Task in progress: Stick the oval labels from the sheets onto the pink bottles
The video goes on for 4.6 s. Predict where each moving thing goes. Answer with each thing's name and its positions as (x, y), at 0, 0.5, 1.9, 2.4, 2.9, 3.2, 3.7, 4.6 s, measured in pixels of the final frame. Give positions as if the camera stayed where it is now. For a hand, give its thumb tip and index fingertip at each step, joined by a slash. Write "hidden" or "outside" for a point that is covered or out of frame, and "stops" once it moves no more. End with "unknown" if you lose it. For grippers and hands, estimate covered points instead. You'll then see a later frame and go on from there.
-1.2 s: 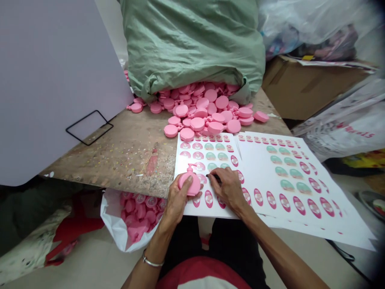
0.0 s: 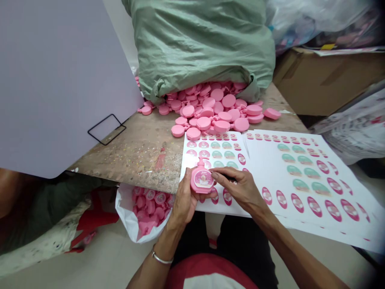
round pink bottle: (202, 181) (202, 180) (156, 150) stops
round pink bottle: (193, 133) (193, 133) (194, 137) (195, 137) (182, 159) (180, 161) (187, 158) (198, 164)
small black blade tool: (224, 174) (224, 174) (197, 130) (221, 152) (212, 166) (203, 170) (205, 172) (219, 162)
pink oval label: (203, 179) (203, 179) (156, 149) (156, 149) (156, 149) hidden hidden hidden
left hand: (190, 168)/(203, 167) (190, 167)/(204, 166) (174, 147)/(176, 149) (199, 140)/(194, 132) (188, 153)/(184, 147) (186, 157)/(185, 152) (193, 155)/(191, 152) (187, 147)/(205, 154)
right hand: (212, 174)/(209, 172) (212, 174)/(209, 172) (192, 142)/(195, 131) (215, 149)/(217, 149) (210, 165)/(210, 167) (201, 170)/(202, 171) (200, 172)/(202, 174) (208, 161)/(205, 157)

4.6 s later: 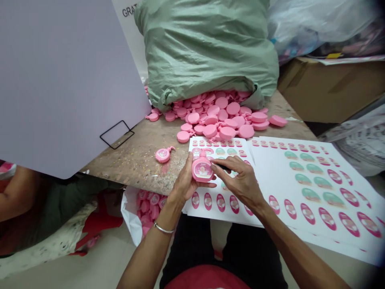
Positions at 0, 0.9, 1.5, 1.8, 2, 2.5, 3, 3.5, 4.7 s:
round pink bottle: (203, 169) (203, 169) (203, 168) (204, 165) (206, 164) (168, 147) (164, 143) stops
round pink bottle: hidden hidden hidden (228, 130) (228, 130) (227, 130) (194, 159) (201, 170) (207, 170)
small black blade tool: (223, 167) (224, 166) (224, 165) (222, 163) (228, 149) (232, 129) (229, 156) (225, 168) (228, 166)
pink oval label: (203, 169) (203, 169) (204, 168) (204, 165) (205, 167) (167, 151) (171, 158) (171, 158) hidden
left hand: (193, 153)/(210, 159) (193, 151)/(210, 158) (191, 151)/(211, 157) (208, 160)/(212, 159) (219, 174)/(215, 165) (175, 151)/(169, 148) (199, 153)/(198, 153) (203, 162)/(203, 164) (193, 153)/(211, 157)
right hand: (213, 166)/(209, 162) (213, 165)/(210, 162) (213, 165)/(211, 161) (216, 162)/(214, 158) (212, 162)/(220, 142) (224, 134)/(235, 129) (225, 157)/(224, 158) (222, 167)/(222, 169) (216, 166)/(214, 163)

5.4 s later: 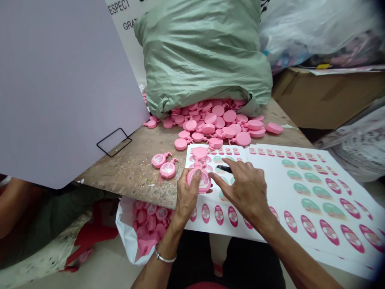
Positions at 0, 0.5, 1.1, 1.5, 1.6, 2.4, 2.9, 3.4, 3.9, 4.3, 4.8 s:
round pink bottle: (199, 180) (172, 172) (165, 172) stops
round pink bottle: (200, 153) (199, 153) (181, 171) (191, 165) (191, 165) (190, 165) (190, 165) (188, 164) (199, 175) stops
small black blade tool: (224, 169) (206, 160) (212, 167) (207, 176) (207, 177) (207, 176) (207, 177) (210, 176) (218, 172) stops
pink oval label: (200, 178) (172, 170) (169, 170) (166, 170) (166, 170) hidden hidden hidden hidden hidden hidden
pink oval label: hidden hidden hidden (205, 169) (205, 169) (205, 169) (205, 169) (193, 177) (200, 174) stops
left hand: (201, 172)/(202, 173) (171, 165)/(169, 166) (186, 166)/(188, 165) (196, 159)/(196, 159) (196, 159)/(196, 159) (194, 159)/(194, 158) (194, 159)/(195, 159) (192, 158)/(193, 157) (188, 160)/(202, 162) stops
right hand: (207, 176)/(215, 163) (202, 161)/(207, 163) (208, 168)/(206, 169) (205, 175)/(205, 177) (203, 176)/(204, 180) (203, 175)/(205, 178) (204, 176)/(206, 179) (202, 174)/(206, 174) (209, 173)/(207, 167) stops

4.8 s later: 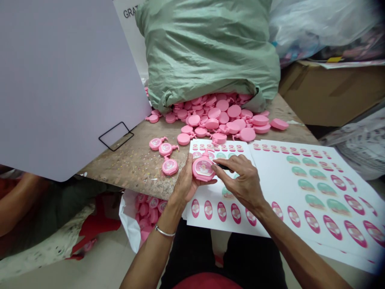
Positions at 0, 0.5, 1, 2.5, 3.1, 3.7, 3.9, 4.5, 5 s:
round pink bottle: (203, 169) (204, 171) (175, 172) (173, 158) stops
round pink bottle: (219, 138) (219, 138) (219, 138) (199, 167) (200, 167) (205, 168) (205, 168) (206, 167) (211, 169)
small black blade tool: (223, 165) (222, 165) (225, 146) (225, 160) (223, 162) (229, 165) (229, 166) (230, 165) (235, 163)
pink oval label: (205, 167) (204, 167) (175, 170) hidden hidden hidden hidden hidden hidden
left hand: (192, 153)/(208, 156) (208, 163)/(210, 160) (182, 171)/(177, 166) (204, 158)/(202, 159) (205, 159)/(204, 160) (194, 155)/(206, 155) (194, 155)/(207, 154) (196, 154)/(209, 153) (203, 156)/(209, 154)
right hand: (213, 166)/(213, 161) (217, 165)/(217, 159) (220, 150)/(223, 144) (222, 158)/(222, 160) (217, 163)/(221, 164) (217, 164)/(213, 162) (216, 166)/(213, 162) (216, 163)/(213, 162) (222, 163)/(220, 160)

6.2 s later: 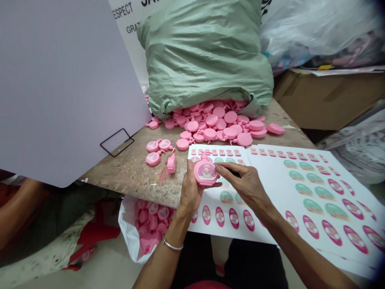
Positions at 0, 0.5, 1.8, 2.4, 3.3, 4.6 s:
round pink bottle: (206, 173) (206, 172) (161, 170) (159, 173) stops
round pink bottle: (183, 144) (183, 144) (182, 144) (184, 161) (184, 172) (185, 176)
small black blade tool: (231, 170) (231, 169) (188, 142) (194, 157) (210, 162) (202, 167)
pink oval label: (208, 171) (208, 170) (161, 169) (161, 171) (160, 173) hidden
left hand: (192, 159)/(207, 160) (192, 159)/(208, 160) (162, 167)/(160, 161) (189, 160)/(188, 156) (186, 164)/(186, 164) (187, 168)/(188, 167)
right hand: (215, 168)/(213, 165) (216, 167)/(214, 164) (188, 145)/(188, 140) (193, 152)/(189, 150) (208, 160)/(209, 159) (199, 167)/(204, 167)

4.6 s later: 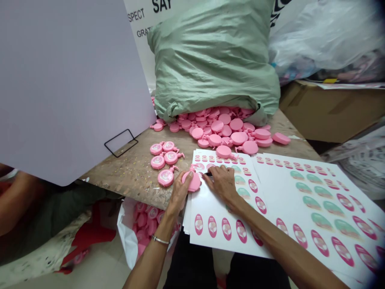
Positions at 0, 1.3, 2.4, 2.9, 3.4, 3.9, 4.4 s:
round pink bottle: (192, 181) (211, 196) (209, 195) (210, 196) (211, 193) (183, 164) (185, 165)
round pink bottle: (223, 151) (223, 151) (223, 151) (223, 151) (223, 151) (227, 148) (202, 173)
small black blade tool: (208, 173) (233, 194) (231, 192) (230, 191) (224, 175) (236, 150) (225, 161)
pink oval label: (200, 176) (213, 195) (212, 195) (212, 195) (211, 192) (183, 162) (185, 164)
left hand: (194, 174)/(194, 173) (200, 182)/(211, 181) (195, 179)/(210, 179) (212, 187)/(215, 182) (204, 185)/(205, 181) (187, 161)/(183, 153) (209, 166)/(206, 166)
right hand: (205, 173)/(210, 173) (222, 193)/(219, 187) (221, 193)/(218, 188) (220, 191)/(217, 188) (217, 182)/(228, 165) (238, 153)/(237, 152) (224, 159)/(223, 161)

